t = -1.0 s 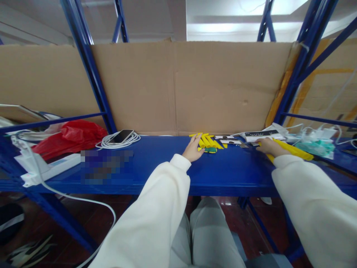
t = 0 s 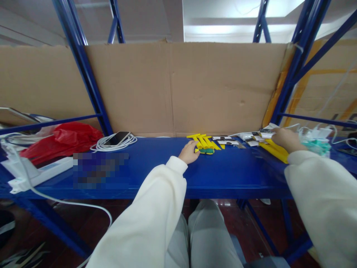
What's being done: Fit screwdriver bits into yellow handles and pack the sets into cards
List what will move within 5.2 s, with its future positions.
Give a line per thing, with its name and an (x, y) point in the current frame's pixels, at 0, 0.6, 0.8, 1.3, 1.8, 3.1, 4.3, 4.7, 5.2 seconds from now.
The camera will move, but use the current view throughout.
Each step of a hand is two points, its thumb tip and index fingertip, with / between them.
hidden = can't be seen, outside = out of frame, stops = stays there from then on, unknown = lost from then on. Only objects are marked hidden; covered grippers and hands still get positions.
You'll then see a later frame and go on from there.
left hand: (199, 152)/(200, 142) (197, 155)/(199, 149) (196, 153)/(197, 149) (195, 150)/(194, 144) (198, 149)/(197, 140) (195, 148)/(196, 140) (196, 150)/(200, 145) stops
right hand: (271, 133)/(268, 131) (202, 146)/(196, 145) (199, 146)/(193, 147) (198, 141)/(195, 138) (193, 142)/(192, 143) (209, 135)/(209, 134) (238, 141)/(245, 144) stops

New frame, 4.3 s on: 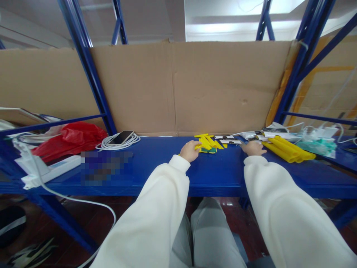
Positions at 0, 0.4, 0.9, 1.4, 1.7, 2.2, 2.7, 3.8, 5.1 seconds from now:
metal scraper blade: hidden (242, 140) (241, 140) (210, 132) (199, 132) (204, 139) (206, 141) (211, 146) (209, 144)
left hand: (198, 149)/(202, 144) (198, 149)/(202, 144) (198, 149)/(203, 144) (198, 149)/(202, 143) (197, 148)/(202, 136) (195, 147)/(200, 138) (196, 148)/(204, 142) (197, 151)/(209, 146) (201, 148)/(207, 143)
right hand: (240, 141)/(248, 144) (240, 141)/(246, 143) (241, 142)/(246, 142) (219, 137)/(219, 138) (207, 139)/(208, 139) (210, 144)/(211, 145) (207, 146)/(210, 146) (206, 140)/(211, 143) (229, 144)/(227, 144)

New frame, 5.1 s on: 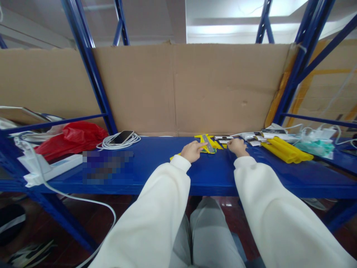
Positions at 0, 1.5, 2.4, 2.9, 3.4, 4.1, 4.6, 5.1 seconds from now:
yellow plastic clamp plate: (225, 147) hidden (212, 138) (206, 144) (207, 147) stops
left hand: (201, 148)/(206, 143) (202, 149)/(207, 144) (202, 150)/(206, 140) (202, 150)/(201, 136) (202, 150)/(201, 136) (201, 149)/(206, 141) (203, 151)/(206, 145) (203, 151)/(207, 145)

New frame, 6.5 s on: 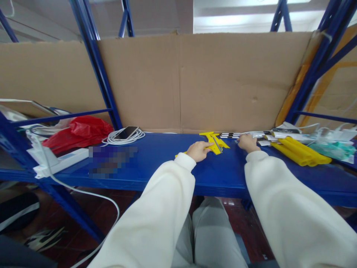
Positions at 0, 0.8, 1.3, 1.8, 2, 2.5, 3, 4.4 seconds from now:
left hand: (210, 150)/(213, 144) (209, 150)/(213, 145) (209, 152)/(213, 149) (208, 153)/(213, 149) (208, 152)/(213, 149) (208, 149)/(212, 145) (205, 146)/(208, 137) (205, 147)/(207, 136)
right hand: (240, 142)/(237, 140) (226, 141)/(227, 141) (211, 142)/(211, 144) (212, 143)/(211, 145) (212, 143)/(211, 144) (212, 137)/(215, 134) (208, 142)/(208, 144) (208, 140)/(208, 142)

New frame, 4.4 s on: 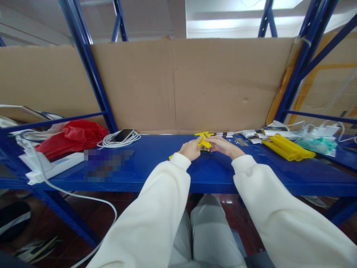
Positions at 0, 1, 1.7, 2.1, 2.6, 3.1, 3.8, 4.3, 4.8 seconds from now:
yellow scraper handle: (194, 148) (194, 148) (195, 148) (195, 149) (195, 149) (195, 148) (195, 149) (194, 148) (190, 138)
metal scraper blade: hidden (211, 142) (212, 142) (212, 142) (212, 142) (212, 142) (212, 143) (211, 141) (192, 119)
yellow plastic clamp plate: (205, 143) (208, 144) (208, 144) (209, 144) (208, 144) (209, 144) (209, 144) (208, 143) (192, 122)
left hand: (200, 146)/(202, 136) (201, 148)/(203, 138) (202, 147)/(203, 137) (202, 147)/(204, 137) (203, 147)/(204, 137) (202, 147)/(204, 137) (203, 148)/(205, 138) (201, 146)/(203, 136) (194, 132)/(196, 129)

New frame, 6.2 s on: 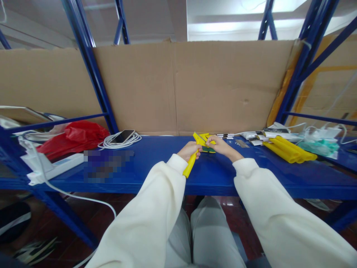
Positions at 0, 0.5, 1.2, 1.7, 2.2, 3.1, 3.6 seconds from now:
green and yellow screwdriver: (208, 150) (208, 150) (208, 150) (208, 148) (207, 146) (215, 137) (214, 136)

